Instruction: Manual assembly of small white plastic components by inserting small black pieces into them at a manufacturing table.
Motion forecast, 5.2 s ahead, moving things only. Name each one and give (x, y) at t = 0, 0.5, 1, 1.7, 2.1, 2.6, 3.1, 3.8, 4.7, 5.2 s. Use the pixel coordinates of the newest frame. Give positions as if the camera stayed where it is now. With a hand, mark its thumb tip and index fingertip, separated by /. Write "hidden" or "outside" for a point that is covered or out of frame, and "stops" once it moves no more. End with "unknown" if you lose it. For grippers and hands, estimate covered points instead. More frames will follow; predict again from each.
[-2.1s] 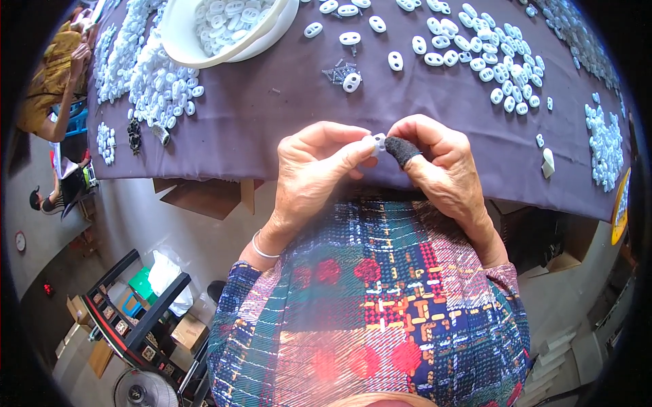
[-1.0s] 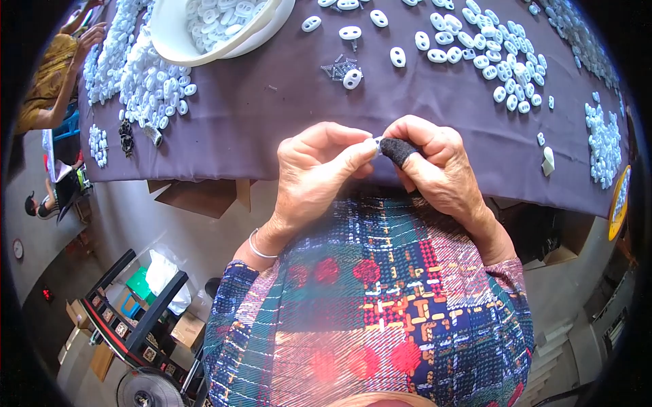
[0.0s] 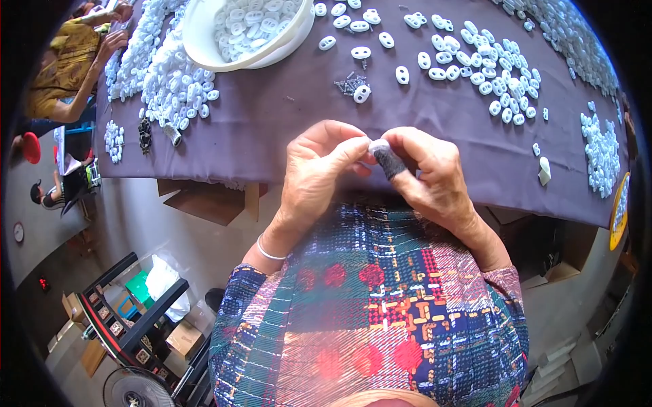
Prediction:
left hand: (361, 140)/(364, 137) (368, 145)/(368, 132) (365, 139)/(366, 135) (373, 145)/(371, 143) (372, 147)/(370, 145) (374, 147)/(372, 150) (372, 151)/(371, 151) (374, 152)/(374, 151) (373, 150)/(373, 150) (370, 144)/(370, 147)
right hand: (390, 155)/(384, 141) (395, 154)/(379, 140) (379, 165)/(384, 132) (383, 169)/(391, 144) (381, 170)/(392, 150) (379, 167)/(391, 154) (378, 171)/(391, 156) (376, 170)/(390, 157) (379, 166)/(390, 155) (385, 165)/(386, 136)

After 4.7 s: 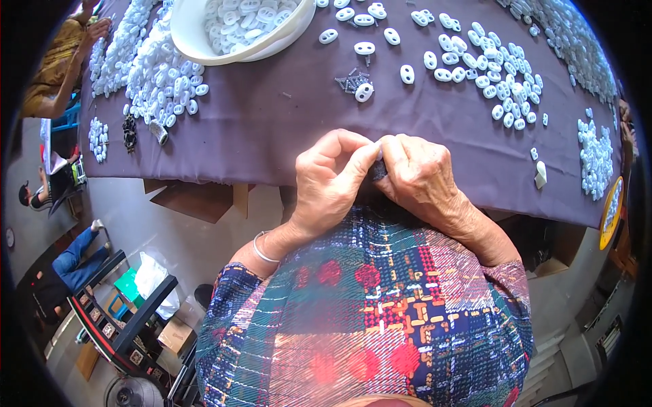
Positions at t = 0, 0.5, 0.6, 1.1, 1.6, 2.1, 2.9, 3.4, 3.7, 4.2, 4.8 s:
white oval two-hole plastic shell: (379, 148) (379, 144) (378, 143) (381, 141) (381, 141) (376, 143) (375, 143) (377, 150) (383, 158) (376, 150) (373, 128)
small white plastic insert with spring: hidden hidden hidden hidden hidden hidden hidden (383, 147) (388, 152) (395, 143) (406, 139)
left hand: (373, 151)/(372, 150) (370, 145)/(369, 147) (370, 145)/(370, 143) (373, 139)/(373, 140) (374, 144)/(375, 142) (372, 142)/(373, 143) (370, 138)/(371, 142) (371, 142)/(371, 148) (374, 147)/(376, 154) (373, 147)/(376, 149) (371, 135)/(363, 125)
right hand: (376, 166)/(388, 154) (384, 165)/(387, 136) (385, 166)/(387, 138) (394, 160)/(389, 135) (394, 164)/(388, 133) (386, 164)/(379, 133) (378, 162)/(380, 145) (408, 149)/(394, 137) (401, 159)/(390, 156) (406, 152)/(398, 146) (415, 146)/(406, 146)

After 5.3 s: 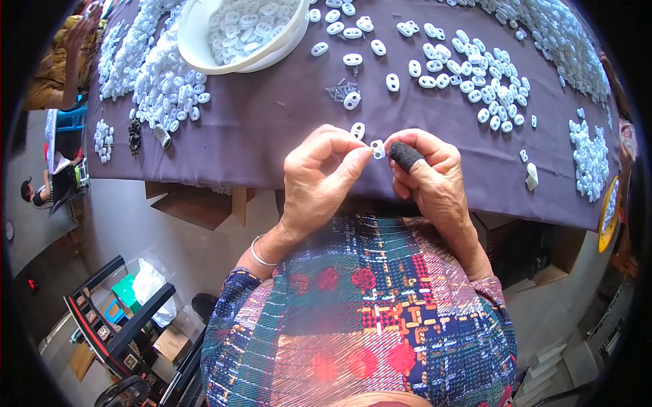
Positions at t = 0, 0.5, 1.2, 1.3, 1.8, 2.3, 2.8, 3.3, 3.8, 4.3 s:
small white plastic insert with spring: (378, 149) (376, 153) (412, 135) (411, 135) (409, 136) (399, 143) (384, 146) (378, 151) (371, 156) (369, 155)
white oval two-hole plastic shell: (351, 100) (351, 100) (351, 100) (351, 100) (357, 99) (358, 136) (363, 153) (359, 157) stops
left hand: (366, 155)/(361, 150) (365, 162)/(361, 158) (344, 108)/(338, 99) (346, 108)/(340, 98) (350, 108)/(348, 98) (346, 136)/(355, 128) (356, 150)/(363, 139) (357, 155)/(357, 145) (355, 160)/(353, 152) (357, 160)/(355, 154)
right hand: (394, 150)/(385, 150) (386, 162)/(380, 156) (416, 143)/(414, 136) (415, 143)/(415, 136) (414, 145)/(413, 137) (405, 150)/(402, 143) (392, 153)/(389, 148) (394, 163)/(386, 155) (387, 168)/(380, 160) (386, 168)/(379, 161)

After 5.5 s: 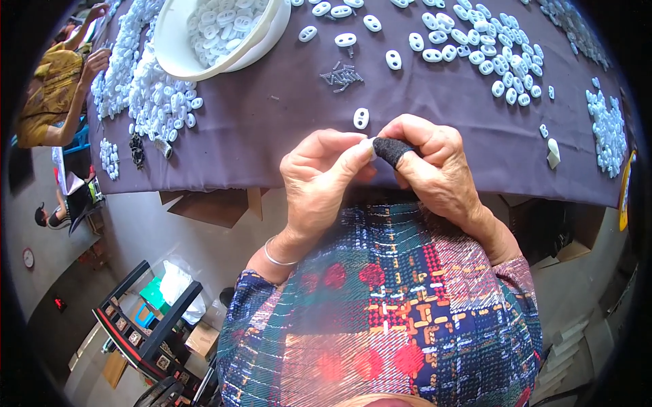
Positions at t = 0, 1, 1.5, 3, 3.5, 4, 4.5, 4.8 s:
white oval two-hole plastic shell: (368, 148) (373, 151) (368, 152) (366, 144) (322, 126) (263, 106) (232, 45) hidden
left hand: (364, 149)/(361, 140) (365, 150)/(366, 143) (363, 154)/(365, 149) (360, 148)/(362, 145) (359, 144)/(361, 142) (256, 103)/(260, 102) (257, 29)/(243, 18) (353, 26)/(349, 8)
right hand: (388, 149)/(384, 148) (383, 169)/(388, 152) (375, 173)/(384, 159) (382, 168)/(372, 139) (382, 165)/(370, 139) (398, 142)/(395, 110) (429, 122)/(430, 105) (430, 123)/(430, 105)

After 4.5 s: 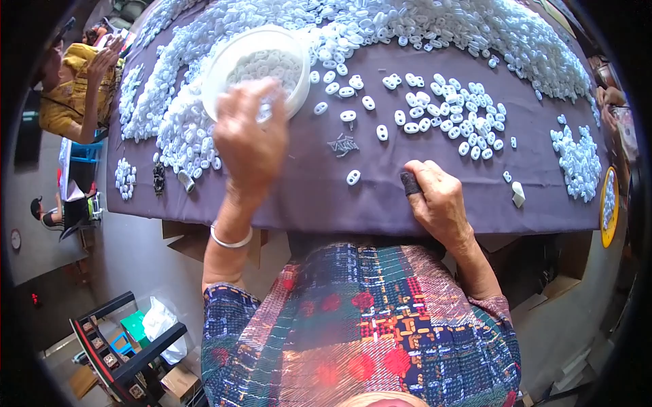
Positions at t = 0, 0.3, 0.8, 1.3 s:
white oval plastic shell with protruding insert: (356, 81) (356, 81) (382, 112) (411, 150)
left hand: (284, 101)/(275, 90) (352, 104)/(350, 88) (399, 110)/(397, 104) (405, 142)/(403, 133)
right hand: (408, 180)/(408, 166) (409, 181)/(408, 166) (409, 185)/(407, 169) (424, 164)/(422, 146)

